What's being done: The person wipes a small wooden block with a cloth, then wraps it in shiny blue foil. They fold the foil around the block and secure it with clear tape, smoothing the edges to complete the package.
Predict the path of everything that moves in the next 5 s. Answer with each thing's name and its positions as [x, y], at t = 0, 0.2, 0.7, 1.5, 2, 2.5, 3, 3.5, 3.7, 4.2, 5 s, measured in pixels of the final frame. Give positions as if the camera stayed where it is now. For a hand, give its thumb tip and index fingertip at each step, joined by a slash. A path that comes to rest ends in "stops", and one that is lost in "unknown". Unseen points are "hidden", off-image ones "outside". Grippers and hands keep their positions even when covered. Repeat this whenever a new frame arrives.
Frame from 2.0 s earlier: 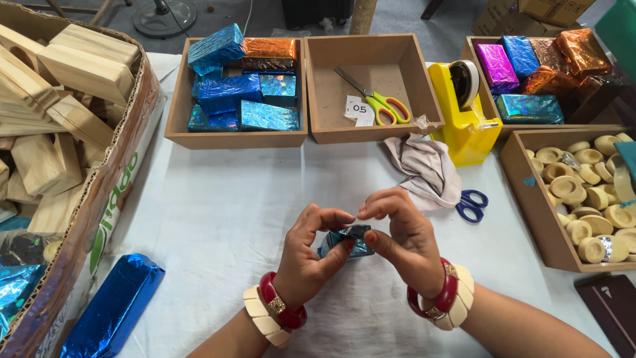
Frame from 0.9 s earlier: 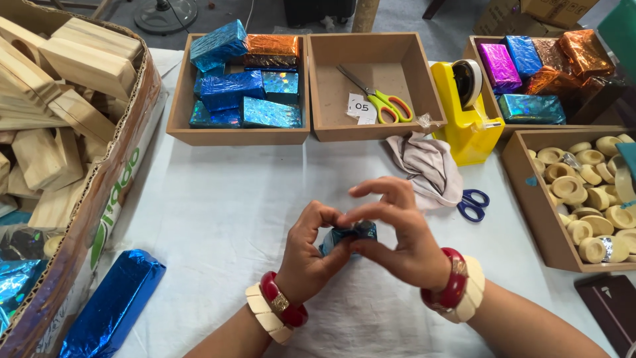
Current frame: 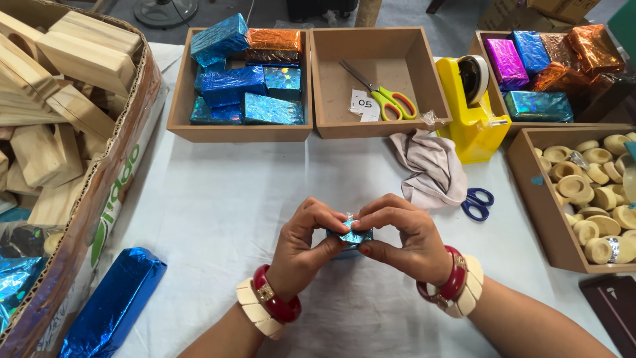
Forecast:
block wrapped in light blue foil: [350, 240] [351, 239] [352, 240] [354, 234] [358, 235] [357, 233] [358, 232] [358, 231] [359, 232] [361, 231] [360, 237]
piece of clear tape: hidden hidden hidden hidden hidden [485, 125] [498, 126] [494, 138] [490, 139] [489, 145] [462, 192]
left hand: [341, 236]/[341, 231] [350, 246]/[345, 239] [355, 266]/[346, 254] [361, 250]/[358, 248] [360, 253]/[362, 250] [357, 255]/[360, 246] [357, 254]/[361, 246] [360, 253]/[362, 245] [361, 253]/[365, 245] [366, 251]/[365, 246] [366, 261]/[372, 251]
right hand: [363, 250]/[357, 227] [365, 256]/[362, 233] [372, 263]/[371, 247] [379, 243]/[384, 232] [524, 115]/[526, 114] [494, 113]/[492, 117] [513, 124]/[513, 126] [494, 138]/[490, 145] [493, 136]/[489, 146] [490, 149]/[493, 153] [479, 192]/[466, 197]

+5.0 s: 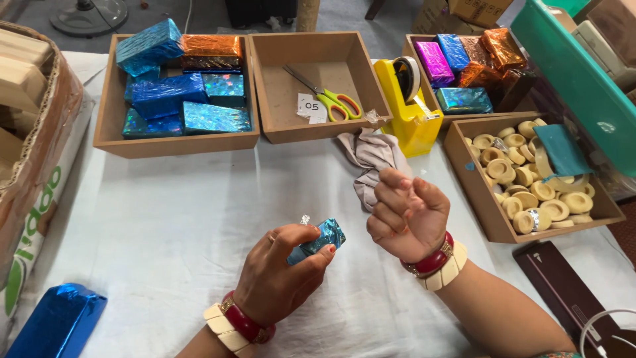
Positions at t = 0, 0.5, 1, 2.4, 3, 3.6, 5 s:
block wrapped in light blue foil: [319, 240] [321, 234] [321, 236] [311, 229] [329, 218] [336, 221] [334, 238]
piece of clear tape: [409, 185] [340, 238] [336, 242] hidden hidden hidden hidden
left hand: [327, 262]/[331, 252] [333, 253]/[333, 249] [339, 261]/[337, 261] [317, 244]/[303, 204] [316, 239]/[290, 193] [319, 248]/[307, 221] [322, 267]/[325, 226]
right hand: [424, 184]/[413, 189] [348, 239]/[352, 242] [344, 241]/[359, 244] [326, 246]/[322, 208] [338, 240]/[348, 184] [351, 242]/[359, 196] [439, 103]/[438, 106]

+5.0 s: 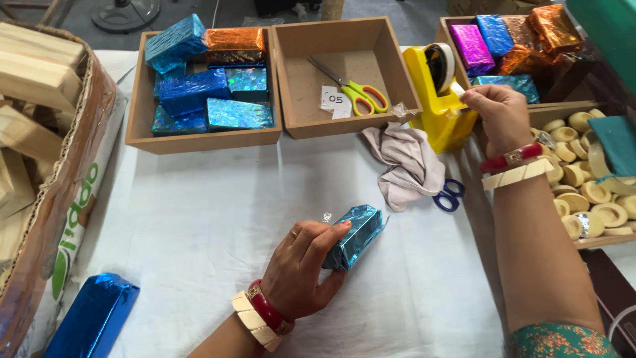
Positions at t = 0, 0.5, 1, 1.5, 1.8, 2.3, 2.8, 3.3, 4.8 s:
block wrapped in light blue foil: [354, 236] [351, 236] [347, 238] [344, 233] [338, 233] [334, 239] [338, 237] [344, 237] [327, 217]
piece of clear tape: [458, 93] [455, 109] [455, 122] [451, 136] [361, 236] [347, 248] hidden hidden hidden
left hand: [341, 265]/[344, 224] [339, 263]/[339, 224] [339, 261]/[333, 225] [336, 254]/[328, 216] [338, 252]/[330, 214] [339, 254]/[332, 217] [339, 253]/[331, 219] [338, 261]/[332, 223] [333, 242]/[330, 233]
right hand: [468, 94]/[466, 97] [463, 106]/[463, 109] [461, 120]/[463, 127] [459, 136]/[459, 138] [366, 243]/[367, 235] [359, 257]/[357, 251] [349, 246]/[355, 232] [360, 219]/[347, 206] [350, 208]/[360, 210]

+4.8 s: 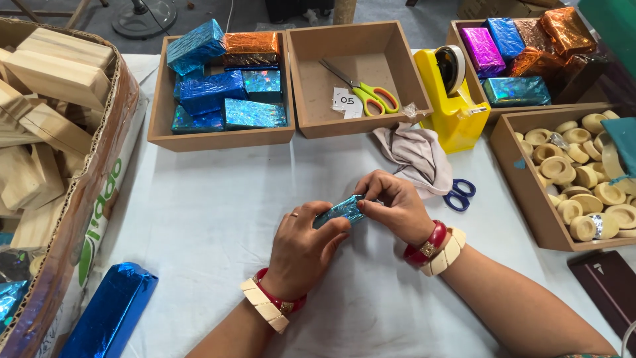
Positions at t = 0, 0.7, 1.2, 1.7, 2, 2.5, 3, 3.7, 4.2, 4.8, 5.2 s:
block wrapped in light blue foil: [339, 213] [347, 212] [347, 211] [346, 214] [344, 215] [344, 214] [343, 213] [346, 223] [352, 223] [340, 217] [332, 219]
piece of clear tape: hidden hidden [465, 102] [472, 95] [473, 110] [472, 124] [414, 162] [350, 219] hidden hidden hidden
left hand: [344, 236]/[342, 227] [344, 235]/[349, 218] [350, 238]/[352, 215] [343, 238]/[349, 215] [341, 236]/[347, 213] [339, 236]/[347, 213] [339, 236]/[347, 213] [347, 242]/[340, 201] [346, 244]/[350, 208] [340, 241]/[325, 194] [336, 236]/[313, 205]
right hand: [361, 204]/[371, 206] [486, 99]/[487, 93] [473, 95]/[476, 102] [482, 95]/[478, 95] [490, 105]/[489, 109] [473, 121]/[476, 129] [422, 160]/[421, 159] [362, 229]/[360, 223] [359, 229]/[359, 174] [365, 202]/[348, 180] [343, 242]/[330, 203]

